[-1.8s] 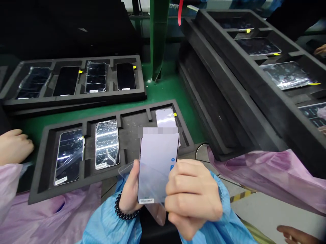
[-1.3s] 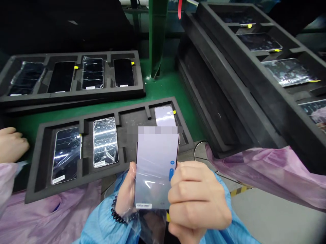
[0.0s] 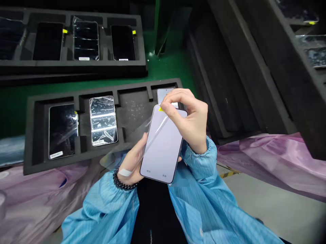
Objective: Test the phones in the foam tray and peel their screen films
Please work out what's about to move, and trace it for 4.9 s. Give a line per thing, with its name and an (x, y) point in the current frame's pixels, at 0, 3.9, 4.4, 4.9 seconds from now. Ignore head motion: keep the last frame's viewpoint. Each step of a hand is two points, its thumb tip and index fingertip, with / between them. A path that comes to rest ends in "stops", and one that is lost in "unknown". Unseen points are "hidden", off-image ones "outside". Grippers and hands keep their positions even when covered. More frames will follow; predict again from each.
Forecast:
smartphone with lit screen: (163, 144) (137, 118) stops
clear screen film with yellow tab: (139, 144) (137, 118) stops
left hand: (148, 130)/(166, 128) (131, 150)/(134, 130) (132, 151)/(130, 128) (131, 150)/(131, 128)
right hand: (160, 103)/(165, 112) (173, 136)/(170, 118) (171, 136)/(168, 118) (171, 136)/(171, 116)

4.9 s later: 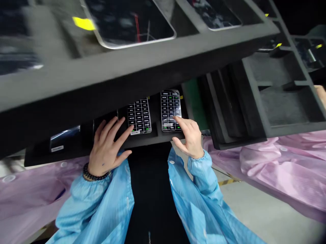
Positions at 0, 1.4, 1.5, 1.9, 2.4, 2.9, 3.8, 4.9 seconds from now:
left hand: (132, 149)/(133, 126) (134, 113)/(139, 97) (139, 115)/(146, 102) (149, 112)/(149, 108) (149, 109)/(148, 99) (148, 105)/(147, 100) (147, 110)/(148, 109) (133, 123)/(132, 107)
right hand: (173, 137)/(173, 117) (182, 104)/(180, 100) (186, 104)/(183, 106) (178, 103)/(175, 99) (185, 104)/(175, 97) (185, 104)/(174, 99) (186, 106)/(176, 107) (172, 116)/(170, 102)

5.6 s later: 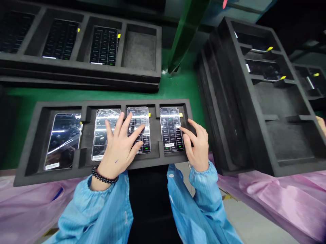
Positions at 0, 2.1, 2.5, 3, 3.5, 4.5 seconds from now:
left hand: (139, 140)/(144, 126) (107, 155)/(117, 146) (107, 151)/(114, 148) (102, 146)/(107, 144) (102, 149)/(104, 139) (97, 146)/(104, 143)

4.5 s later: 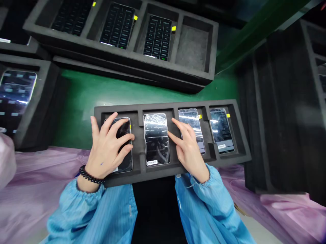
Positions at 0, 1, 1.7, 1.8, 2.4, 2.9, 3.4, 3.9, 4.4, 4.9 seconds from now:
left hand: (132, 143)/(133, 139) (99, 188)/(115, 163) (105, 152)/(110, 127) (108, 149)/(114, 126) (107, 152)/(110, 123) (106, 147)/(107, 123) (109, 140)/(110, 120) (118, 137)/(119, 119) (122, 140)/(124, 120) (107, 151)/(116, 133)
right hand: (181, 141)/(165, 135) (167, 154)/(160, 149) (165, 134)/(160, 120) (162, 131)/(158, 121) (163, 131)/(160, 116) (160, 132)/(158, 125) (152, 127)/(150, 115) (163, 128)/(162, 115) (163, 142)/(159, 133) (156, 141)/(152, 129)

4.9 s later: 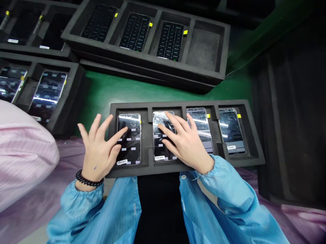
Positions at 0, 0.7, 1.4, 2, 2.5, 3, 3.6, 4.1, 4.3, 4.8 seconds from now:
left hand: (120, 143)/(128, 128) (121, 148)/(130, 131) (121, 158)/(130, 139) (120, 172)/(130, 145) (117, 176)/(127, 149) (109, 189)/(122, 159) (107, 192)/(122, 163) (92, 191)/(113, 153) (98, 186)/(114, 148) (106, 170)/(117, 136)
right hand: (165, 138)/(161, 126) (177, 144)/(173, 137) (167, 151)/(163, 144) (162, 153)/(158, 141) (173, 153)/(168, 145) (177, 164)/(170, 160) (139, 176)/(138, 165) (156, 164)/(150, 156) (165, 159)/(160, 158) (175, 157)/(167, 150)

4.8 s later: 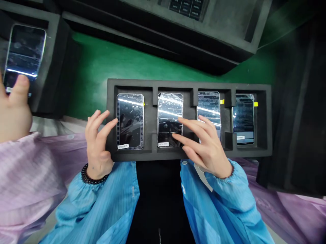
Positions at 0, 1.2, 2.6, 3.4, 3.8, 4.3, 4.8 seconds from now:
left hand: (107, 156)/(117, 119) (135, 114)/(141, 98) (122, 119)/(129, 101) (119, 138)/(124, 120) (124, 118)/(127, 99) (126, 145)/(124, 122) (124, 161)/(122, 144)
right hand: (183, 145)/(173, 137) (164, 104)/(160, 99) (183, 111)/(180, 104) (184, 130)/(181, 124) (182, 124)/(180, 114) (183, 138)/(181, 132) (183, 151)/(180, 146)

